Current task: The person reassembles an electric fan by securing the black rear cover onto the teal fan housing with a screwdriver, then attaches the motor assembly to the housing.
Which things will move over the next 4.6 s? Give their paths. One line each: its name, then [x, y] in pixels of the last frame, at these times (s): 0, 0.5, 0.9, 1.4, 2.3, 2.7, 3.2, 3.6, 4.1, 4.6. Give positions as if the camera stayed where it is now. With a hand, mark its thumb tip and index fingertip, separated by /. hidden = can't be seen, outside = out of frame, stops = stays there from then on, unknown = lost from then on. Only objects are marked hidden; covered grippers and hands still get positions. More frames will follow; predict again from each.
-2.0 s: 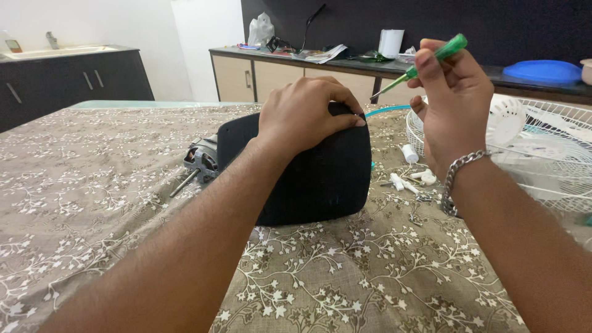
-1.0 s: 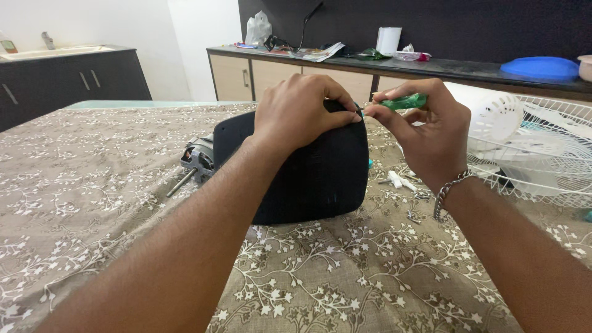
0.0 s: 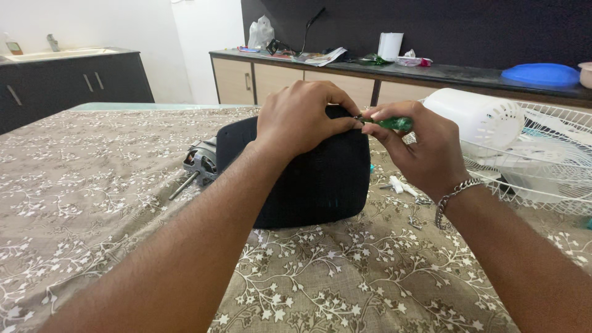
green screwdriver: [388, 122] [389, 125] [388, 114] [381, 111] [374, 112] [383, 118] [383, 113] [375, 116] [379, 113] [385, 113]
right hand: [367, 131]/[379, 112] [365, 134]/[379, 115] [387, 123]/[396, 92] [383, 117]/[391, 77] [371, 122]/[374, 90] [384, 126]/[392, 85] [391, 123]/[397, 84] [367, 133]/[373, 104] [377, 120]/[378, 92] [380, 121]/[390, 80]

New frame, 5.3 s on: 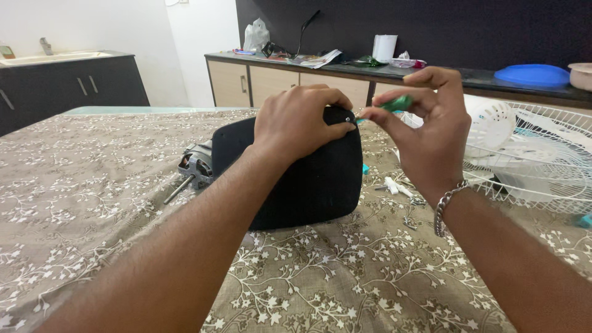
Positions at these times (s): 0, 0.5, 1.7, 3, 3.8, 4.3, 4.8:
black fan base with cover: [295, 174] [295, 176] [292, 164] [283, 184] [282, 184] [280, 175] [290, 167]
green screwdriver: [390, 105] [407, 169] [404, 197] [254, 127] [247, 121] [262, 131] [269, 146]
small silver screw: hidden hidden [392, 215] [224, 138] [218, 136] [226, 132] [226, 132]
left hand: [353, 132]/[345, 108] [346, 129]/[349, 103] [235, 152]/[229, 134] [221, 151]/[218, 123] [224, 158]/[216, 122] [231, 140]/[210, 129] [234, 139]/[224, 118]
right hand: [372, 109]/[406, 85] [388, 181]/[400, 194] [391, 216]/[393, 213] [226, 140]/[222, 138] [218, 134]/[230, 135] [269, 89]/[257, 111] [252, 155]/[254, 138]

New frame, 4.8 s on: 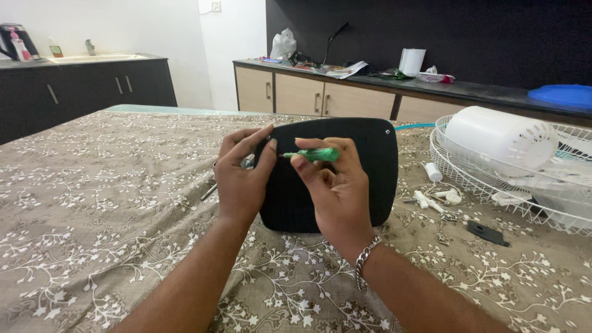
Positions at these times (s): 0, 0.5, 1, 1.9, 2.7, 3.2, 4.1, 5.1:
green screwdriver: [313, 154] [292, 142] [295, 151] hidden hidden hidden hidden hidden
left hand: [274, 145]/[267, 125] [272, 148]/[264, 132] [271, 145]/[262, 128] [265, 150]/[263, 136] [266, 149]/[262, 134] [265, 150]/[261, 134] [269, 150]/[263, 134] [269, 148]/[267, 134]
right hand: [296, 162]/[298, 146] [276, 147]/[279, 129] [279, 154]/[279, 138] [268, 163]/[252, 140] [266, 164]/[260, 124] [265, 162]/[253, 123] [275, 153]/[261, 119] [262, 145]/[254, 96]

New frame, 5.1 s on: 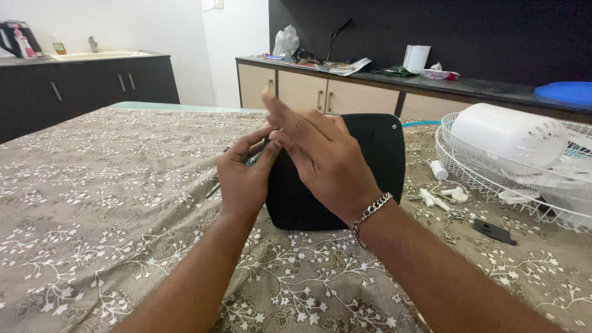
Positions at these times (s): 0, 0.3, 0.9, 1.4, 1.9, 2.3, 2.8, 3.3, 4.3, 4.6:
green screwdriver: hidden hidden [282, 133] hidden hidden hidden hidden [281, 139] [469, 204] [468, 224]
small silver screw: hidden hidden [271, 137] hidden hidden hidden hidden [265, 135] [254, 122] [254, 122]
left hand: [275, 143]/[273, 129] [274, 145]/[272, 129] [278, 144]/[272, 129] [271, 143]/[270, 132] [272, 143]/[267, 129] [273, 144]/[270, 130] [270, 145]/[269, 130] [268, 143]/[265, 129] [307, 190]/[293, 186] [310, 190]/[300, 181]
right hand: [269, 139]/[262, 89] [279, 149]/[260, 108] [287, 127]/[287, 76] [267, 154]/[245, 134] [267, 148]/[244, 116] [273, 150]/[259, 128] [267, 150]/[253, 129] [261, 143]/[281, 131] [440, 222]/[450, 224] [446, 246]/[451, 239]

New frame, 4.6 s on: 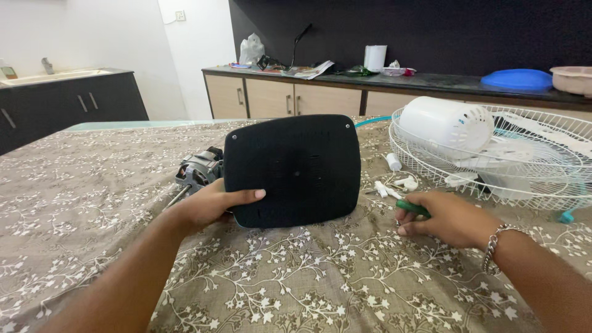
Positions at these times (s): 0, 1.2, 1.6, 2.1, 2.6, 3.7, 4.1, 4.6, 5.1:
black fan base with cover: [293, 171] [281, 133] [268, 123] [261, 121] [267, 123] [271, 122] stops
green screwdriver: [413, 208] [326, 201] [305, 188] [294, 187] [284, 187] [278, 202] [280, 203] [281, 200] [283, 204]
small silver screw: [398, 223] [310, 223] [275, 209] [260, 195] [261, 198] hidden hidden hidden hidden
left hand: [261, 193]/[257, 185] [235, 155]/[252, 170] [231, 158]/[253, 167] [226, 159]/[252, 168] [233, 158]/[252, 166] [238, 158]/[255, 172] stops
right hand: [395, 232]/[401, 224] [313, 229]/[318, 229] [282, 212]/[276, 210] [263, 195]/[261, 193] [263, 195]/[263, 201] [263, 206]/[265, 196] [265, 204]/[258, 191] [262, 201]/[260, 194] [266, 207]/[256, 191]

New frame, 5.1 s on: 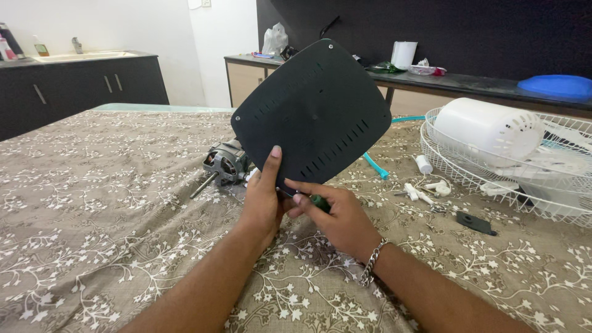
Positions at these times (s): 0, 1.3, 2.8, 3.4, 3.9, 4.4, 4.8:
black fan base with cover: [312, 115] [298, 108] [299, 112] [301, 113] [298, 112] stops
green screwdriver: [315, 201] [327, 170] [315, 179] [308, 175] [306, 176] [303, 177] [301, 178]
right hand: [299, 202]/[288, 185] [314, 178]/[311, 173] [302, 189]/[305, 153] [297, 188]/[305, 144] [286, 205]/[268, 190] [292, 197]/[281, 180] [299, 189]/[295, 160]

